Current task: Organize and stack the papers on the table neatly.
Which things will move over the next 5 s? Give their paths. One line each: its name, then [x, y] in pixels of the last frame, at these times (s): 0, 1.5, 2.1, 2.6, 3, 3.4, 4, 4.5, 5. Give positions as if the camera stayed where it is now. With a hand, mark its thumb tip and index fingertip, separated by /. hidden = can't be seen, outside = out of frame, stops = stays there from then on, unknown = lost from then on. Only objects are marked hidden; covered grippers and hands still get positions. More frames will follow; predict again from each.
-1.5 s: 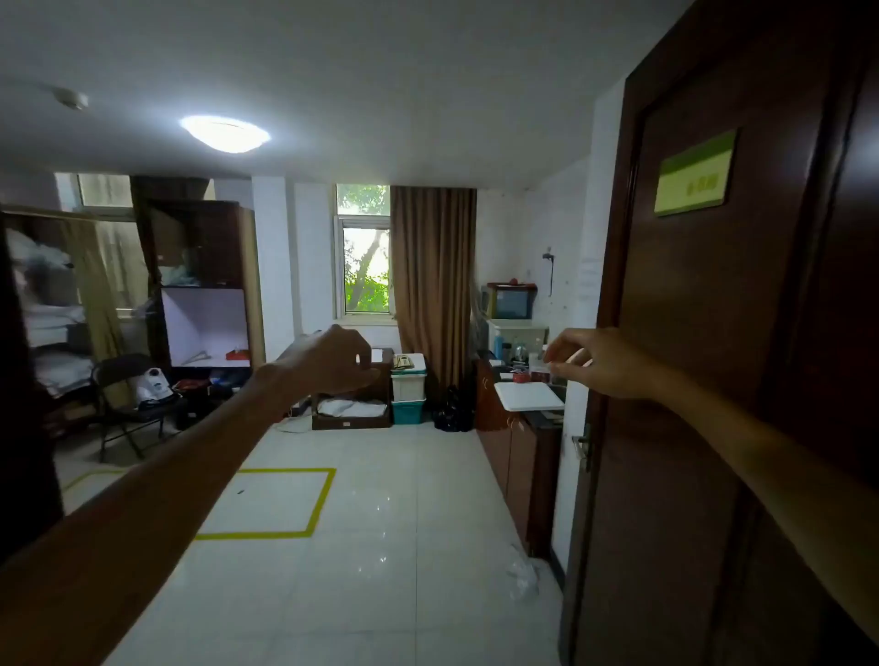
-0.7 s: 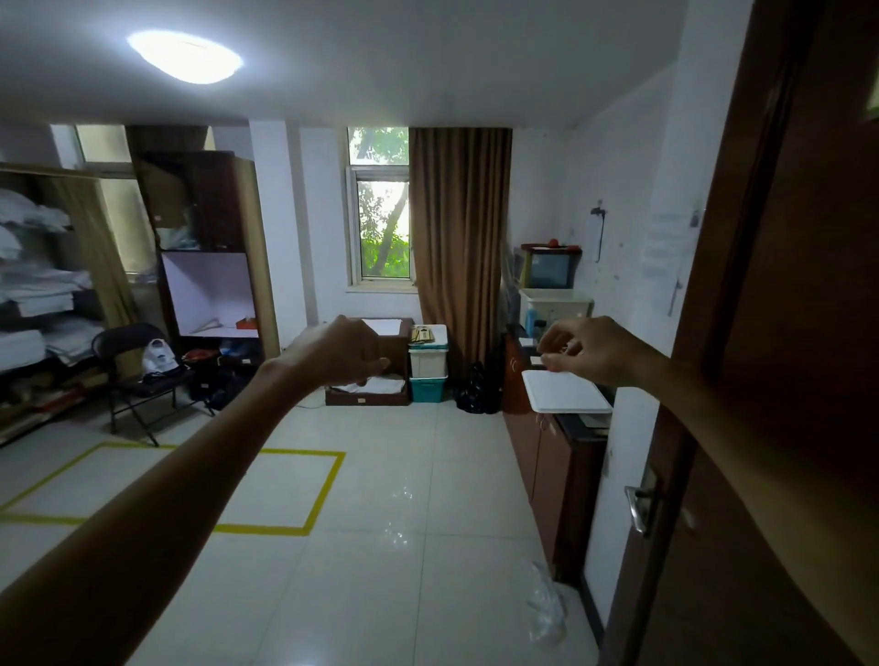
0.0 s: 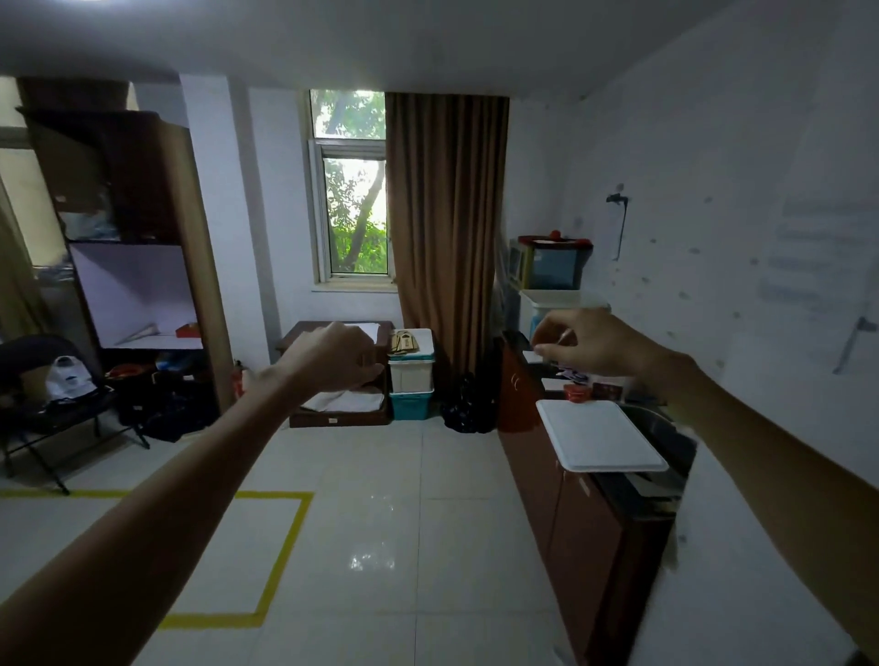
left hand: [381, 365]/[372, 364] [408, 247]/[403, 249] [429, 241]/[426, 244] [459, 244]/[456, 245] [491, 265]/[489, 267] [517, 302]/[516, 305] [523, 350]/[526, 347] [528, 357]/[524, 350] [530, 352]/[530, 354]
right hand: [534, 350]/[534, 341] [448, 243]/[449, 243] [462, 243]/[462, 242] [484, 244]/[485, 243] [516, 269]/[516, 268] [534, 306]/[536, 308] [540, 369]/[551, 377] [544, 375]/[554, 387] [547, 378]/[549, 395]

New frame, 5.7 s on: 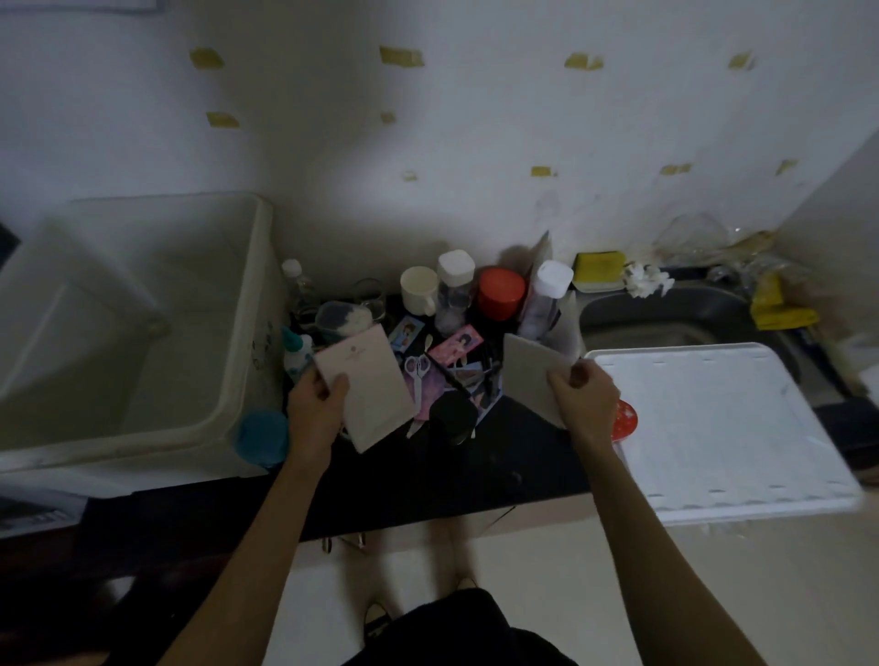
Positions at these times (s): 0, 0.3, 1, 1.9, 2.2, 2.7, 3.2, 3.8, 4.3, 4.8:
stack of white papers with logo: [365, 387] [352, 349] [365, 354] [369, 329] [351, 341] [336, 350] [330, 359] [318, 382] [335, 383] [342, 363]
stack of white paper sheets: [537, 379] [498, 281] [404, 312] [390, 314] [375, 323] [373, 329] [405, 307] [414, 347] [438, 401] [408, 375]
left hand: [344, 376]/[338, 364] [323, 331]/[321, 316] [307, 307]/[350, 296] [335, 301]/[347, 293] [346, 316]/[352, 288] [303, 299]/[341, 288] [270, 312]/[331, 289] [298, 332]/[320, 306] [326, 332]/[334, 303] [392, 393]/[396, 355]
right hand: [553, 374]/[564, 384] [536, 266]/[541, 258] [449, 319]/[446, 311] [431, 333]/[423, 336] [416, 338]/[421, 342] [413, 333]/[431, 322] [447, 299]/[447, 286] [443, 303]/[433, 310] [374, 324]/[384, 322] [352, 291]/[359, 295]

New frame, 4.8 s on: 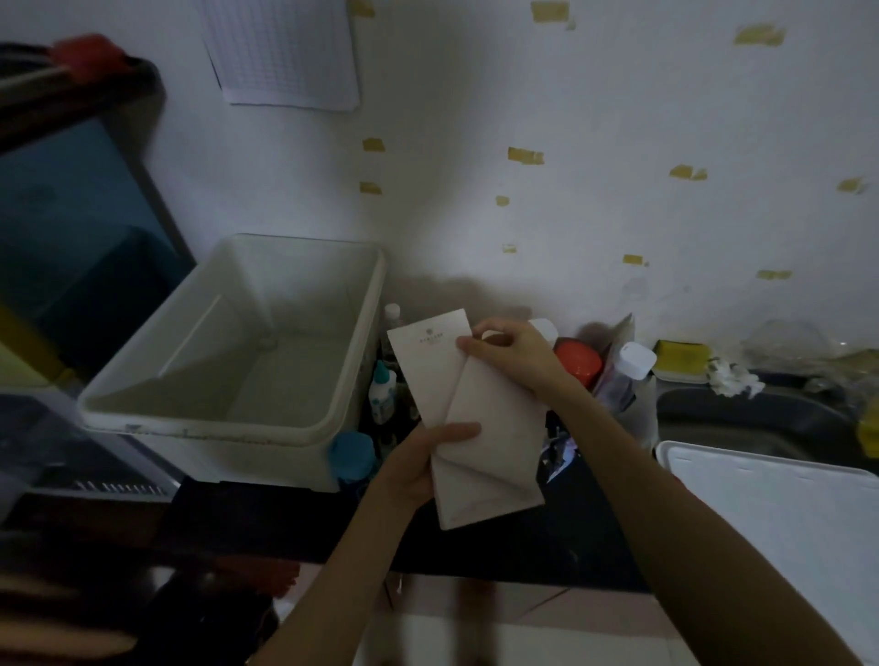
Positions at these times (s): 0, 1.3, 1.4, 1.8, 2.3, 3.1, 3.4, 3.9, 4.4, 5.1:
stack of white papers with logo: [446, 398] [437, 421] [438, 415] [426, 376] [440, 422] [465, 423] [458, 435] [445, 525] [427, 533] [433, 531]
stack of white paper sheets: [492, 423] [479, 366] [473, 362] [448, 428] [489, 400] [468, 420] [461, 433] [447, 524] [427, 533] [433, 531]
left hand: [489, 433]/[488, 401] [387, 366]/[426, 356] [375, 368]/[426, 356] [394, 353]/[415, 353] [396, 351]/[445, 363] [418, 364]/[447, 357] [450, 397]/[453, 378] [406, 511]/[413, 513] [397, 534]/[391, 537] [423, 580]/[417, 484]
right hand: [463, 338]/[467, 342] [510, 347]/[503, 343] [503, 357]/[496, 352] [478, 410]/[475, 407] [498, 373]/[495, 381] [518, 415]/[490, 428] [502, 418]/[482, 436] [479, 520]/[476, 515] [458, 551]/[459, 544] [450, 571]/[455, 491]

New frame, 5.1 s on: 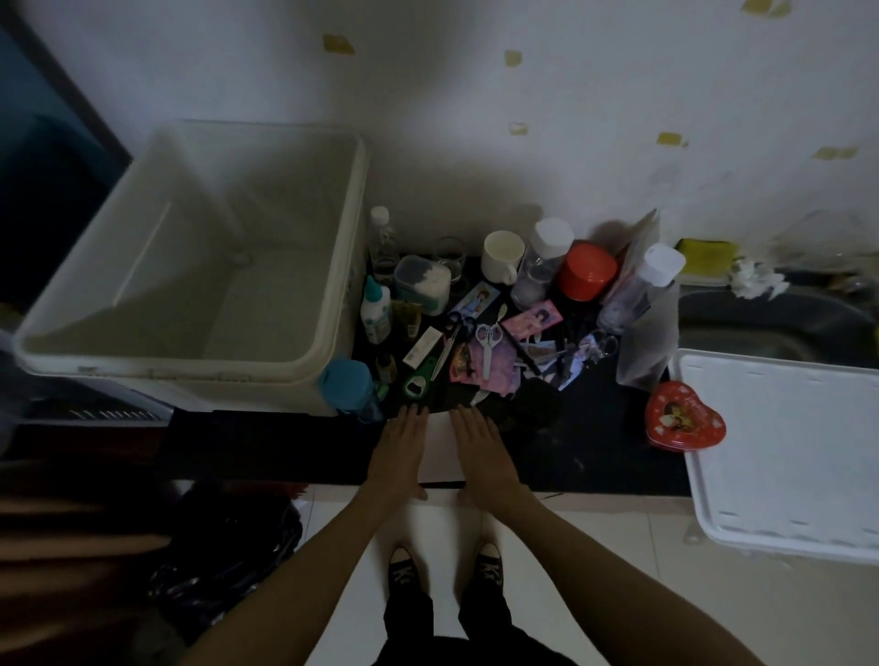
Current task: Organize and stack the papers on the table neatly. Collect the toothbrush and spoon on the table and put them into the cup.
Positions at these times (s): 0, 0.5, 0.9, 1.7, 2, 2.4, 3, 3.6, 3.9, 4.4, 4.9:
clear bottle with black lid: [533, 409] [533, 409] [533, 409] [517, 387] [424, 411] [383, 431] [362, 425] [355, 427] [358, 432] [351, 428] [351, 428]
blue water bottle: [352, 390] [352, 390] [352, 390] [352, 390] [374, 392] [364, 389] [367, 371] [364, 375] stops
left hand: [430, 494]/[420, 405] [428, 484]/[425, 415] [437, 491]/[417, 403] [438, 413]/[439, 388] [343, 407]/[368, 351] [350, 368]/[358, 344] [348, 358]/[383, 325] [341, 362]/[383, 342] [380, 371]/[394, 346] [476, 380]/[475, 372] [520, 300]/[509, 300]
right hand: [457, 485]/[459, 410] [461, 463]/[453, 403] [474, 471]/[467, 428] [495, 405]/[525, 371] [416, 431]/[435, 380] [377, 453]/[392, 399] [358, 454]/[374, 409] [348, 456]/[375, 417] [351, 464]/[377, 420] [492, 439]/[501, 415] [560, 368]/[559, 368]

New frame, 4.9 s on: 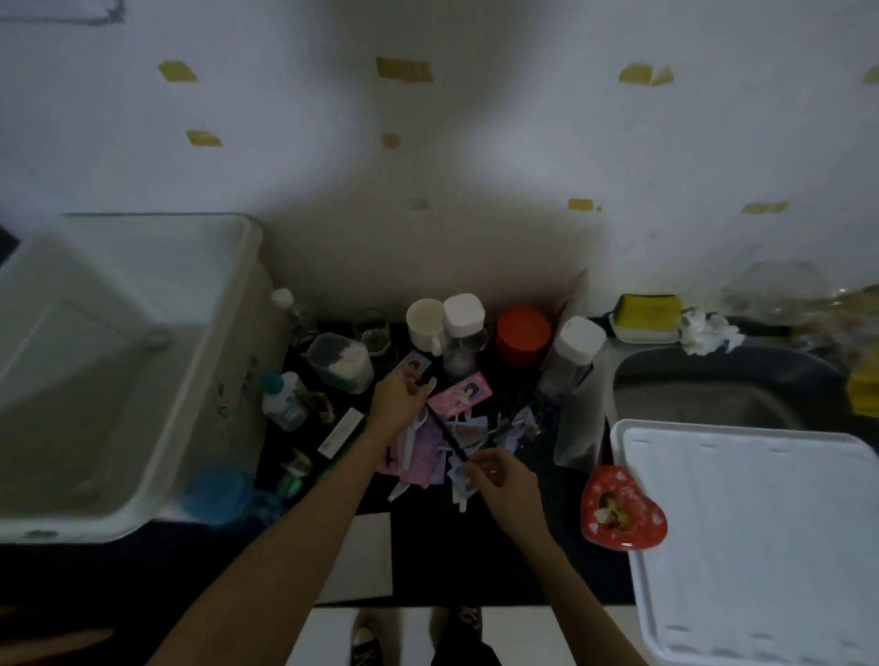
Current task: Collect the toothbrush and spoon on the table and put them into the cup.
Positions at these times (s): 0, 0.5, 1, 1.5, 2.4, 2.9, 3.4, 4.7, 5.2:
cream mug: [427, 324] [425, 322] [414, 297] [368, 393] [346, 462] [360, 456] [345, 456] [351, 488] [362, 476]
thin black pen: [446, 431] [446, 431] [446, 431] [446, 431] [448, 415] [488, 416] [484, 449] stops
small white spoon: [400, 490] [400, 490] [400, 490] [400, 490] [400, 490] [400, 490] [398, 492] [345, 499] [355, 488]
cream toothbrush: [426, 394] [426, 394] [426, 394] [426, 394] [426, 394] [426, 394] [426, 394] hidden [400, 380]
left hand: [430, 387]/[421, 385] [443, 343]/[440, 350] [416, 317]/[422, 325] [349, 425]/[365, 430] [317, 483]/[337, 484] [330, 475]/[348, 478] [318, 477]/[335, 478] [319, 509]/[339, 515] [335, 492]/[352, 501]
right hand: [469, 467]/[472, 465] [506, 480]/[506, 475] [500, 467]/[500, 464] [445, 459]/[443, 463] [463, 428]/[467, 408] [457, 463]/[467, 431] [410, 500]/[401, 483] [420, 397]/[431, 376] [402, 346]/[403, 352]

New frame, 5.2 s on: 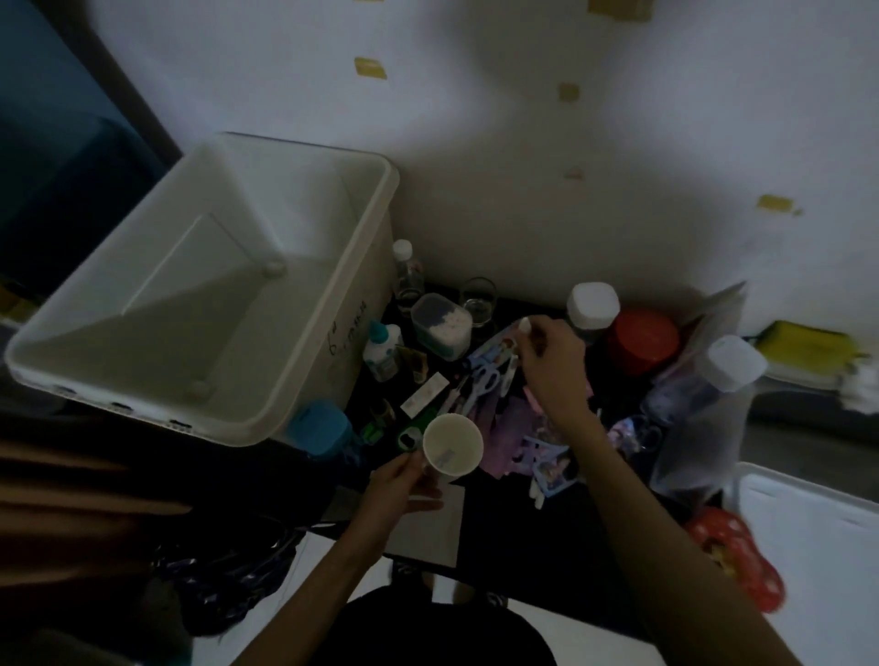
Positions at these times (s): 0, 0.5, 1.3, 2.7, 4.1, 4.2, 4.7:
cream mug: [452, 446] [482, 440] [468, 433] [474, 431] [477, 429] [472, 422] [456, 412]
cream toothbrush: [514, 360] [511, 409] [496, 405] [506, 402] [539, 378] [514, 385] [487, 381]
pair of white toothbrushes: [536, 489] [536, 489] [535, 477] [518, 448] [485, 396] [479, 387] [468, 380]
left hand: [424, 455]/[438, 468] [453, 450]/[468, 460] [438, 444]/[454, 452] [443, 442]/[459, 448] [450, 436]/[468, 445] [445, 433]/[462, 441] [426, 426]/[443, 432]
right hand: [523, 325]/[521, 331] [575, 392]/[574, 388] [549, 490]/[520, 465] [552, 446]/[553, 445] [471, 404]/[489, 396] [486, 403]/[502, 386] [513, 474]/[509, 461]

